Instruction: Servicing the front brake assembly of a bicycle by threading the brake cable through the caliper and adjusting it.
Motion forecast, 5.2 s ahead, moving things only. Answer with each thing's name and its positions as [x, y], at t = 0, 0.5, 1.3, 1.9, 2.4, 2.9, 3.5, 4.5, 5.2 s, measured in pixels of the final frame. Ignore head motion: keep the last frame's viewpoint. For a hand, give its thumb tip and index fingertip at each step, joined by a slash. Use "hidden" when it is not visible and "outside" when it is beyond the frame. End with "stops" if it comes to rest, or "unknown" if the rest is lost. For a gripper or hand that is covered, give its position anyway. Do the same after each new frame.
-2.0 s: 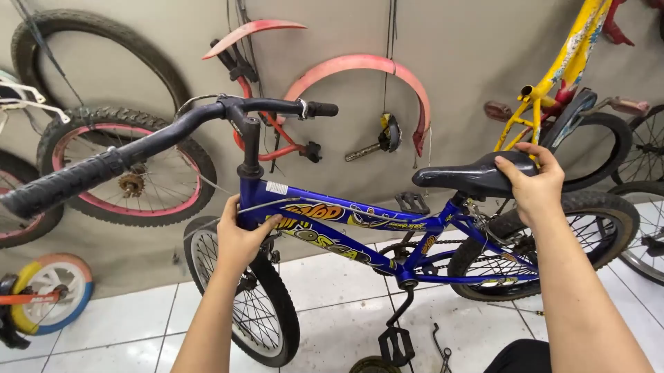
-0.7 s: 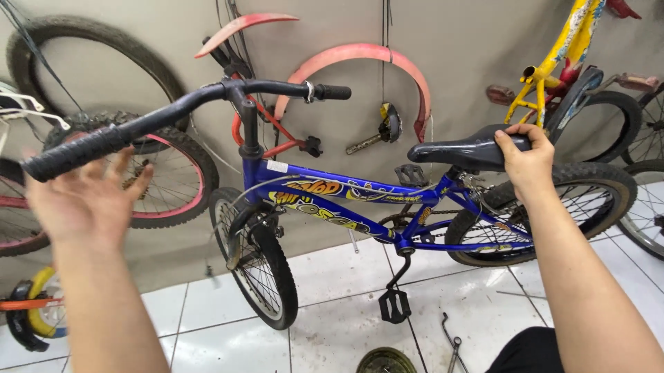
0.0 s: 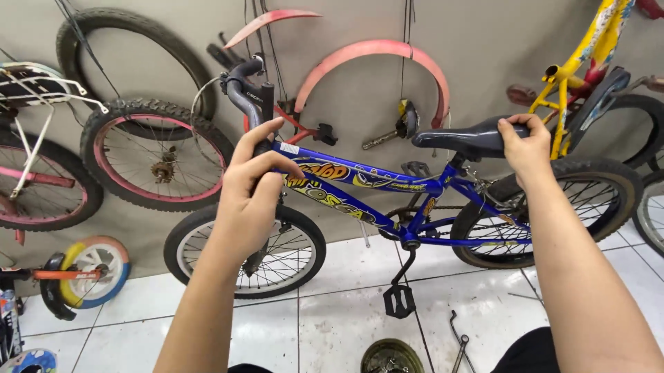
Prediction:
blue children's bicycle: [373, 195] [377, 189] [374, 180] [372, 179] [366, 179] [360, 172] [377, 174] stops
black front brake caliper: [294, 193] [294, 193] [294, 193] hidden hidden hidden [250, 170] [255, 171] [243, 158]
left hand: [271, 179]/[302, 183] [250, 154]/[272, 164] [252, 121]/[285, 130] [251, 117]/[276, 122] [250, 113]/[269, 126] [228, 106]/[264, 103] [239, 161]/[245, 176] [268, 177]/[269, 178] [269, 177]/[270, 178]
right hand: [501, 122]/[508, 123] [505, 116]/[511, 117] [493, 103]/[504, 97] [311, 223]/[311, 223] [291, 207]/[295, 207] [291, 193]/[292, 194] [291, 181]/[289, 178] [295, 180]/[292, 182] [288, 171]/[288, 185]

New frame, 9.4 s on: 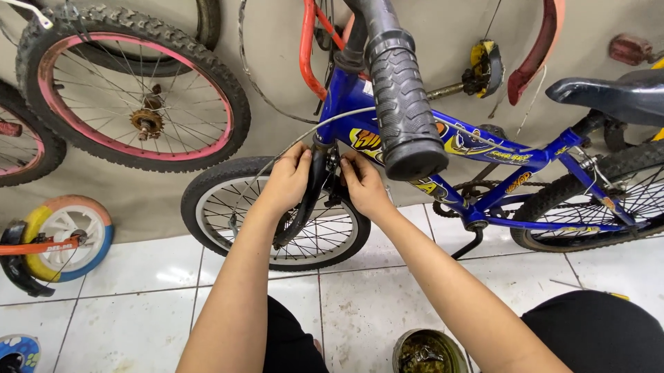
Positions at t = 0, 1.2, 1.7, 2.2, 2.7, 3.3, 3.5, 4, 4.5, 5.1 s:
right hand: [346, 159]/[338, 163] [345, 160]/[337, 163] [346, 161]/[337, 164] [347, 162]/[341, 170] [321, 179]/[334, 188] [340, 183]/[339, 187] [335, 186]/[333, 191] [331, 185]/[341, 173] [324, 188]/[333, 162] [326, 189]/[339, 150]

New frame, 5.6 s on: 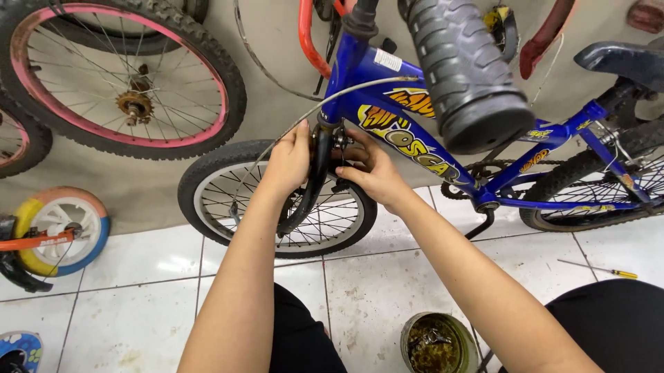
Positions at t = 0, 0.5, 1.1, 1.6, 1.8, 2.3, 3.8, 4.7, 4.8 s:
left hand: [304, 121]/[310, 132] [309, 134]/[314, 135] [309, 127]/[317, 148] [308, 124]/[318, 146] [307, 134]/[315, 143] [308, 130]/[316, 145] [308, 134]/[318, 141] [308, 132]/[317, 146] [310, 128]/[321, 143]

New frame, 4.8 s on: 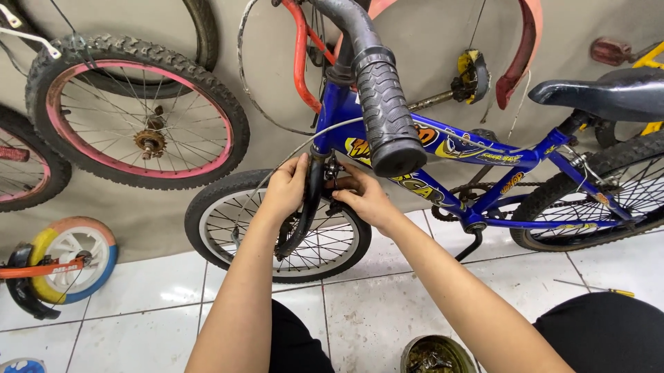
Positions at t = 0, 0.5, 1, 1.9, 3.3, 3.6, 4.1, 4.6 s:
black front brake caliper: [333, 178] [333, 178] [332, 178] [332, 180] [333, 180] [332, 180] [350, 185] [352, 191]
left hand: [305, 158]/[315, 171] [309, 159]/[315, 167] [301, 162]/[308, 165] [303, 161]/[310, 168] [291, 164]/[301, 176] [298, 172]/[305, 179] [292, 184]/[304, 198] [349, 210]/[332, 217]
right hand: [333, 196]/[336, 161] [333, 195]/[336, 162] [332, 196]/[336, 161] [334, 196]/[336, 163] [331, 196]/[337, 163] [332, 182]/[337, 162] [352, 182]/[357, 169] [358, 201]/[360, 184]

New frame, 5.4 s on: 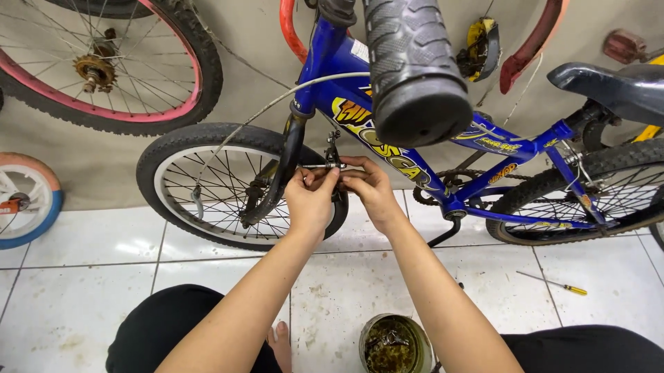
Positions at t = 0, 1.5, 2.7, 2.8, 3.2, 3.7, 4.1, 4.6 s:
black front brake caliper: [334, 166] [342, 168] [343, 166] [341, 163] [342, 160] [346, 164] stops
left hand: [337, 170]/[315, 182] [350, 181]/[329, 196] [353, 177]/[331, 184] [351, 173]/[328, 181] [348, 169]/[319, 172] [340, 174]/[321, 173] [347, 175]/[323, 176] [348, 171]/[320, 176]
right hand: [342, 177]/[341, 158] [346, 154]/[337, 152] [357, 161]/[341, 159] [357, 163]/[344, 159] [358, 163]/[343, 157] [354, 161]/[344, 156] [347, 165]/[345, 152] [356, 166]/[346, 151]

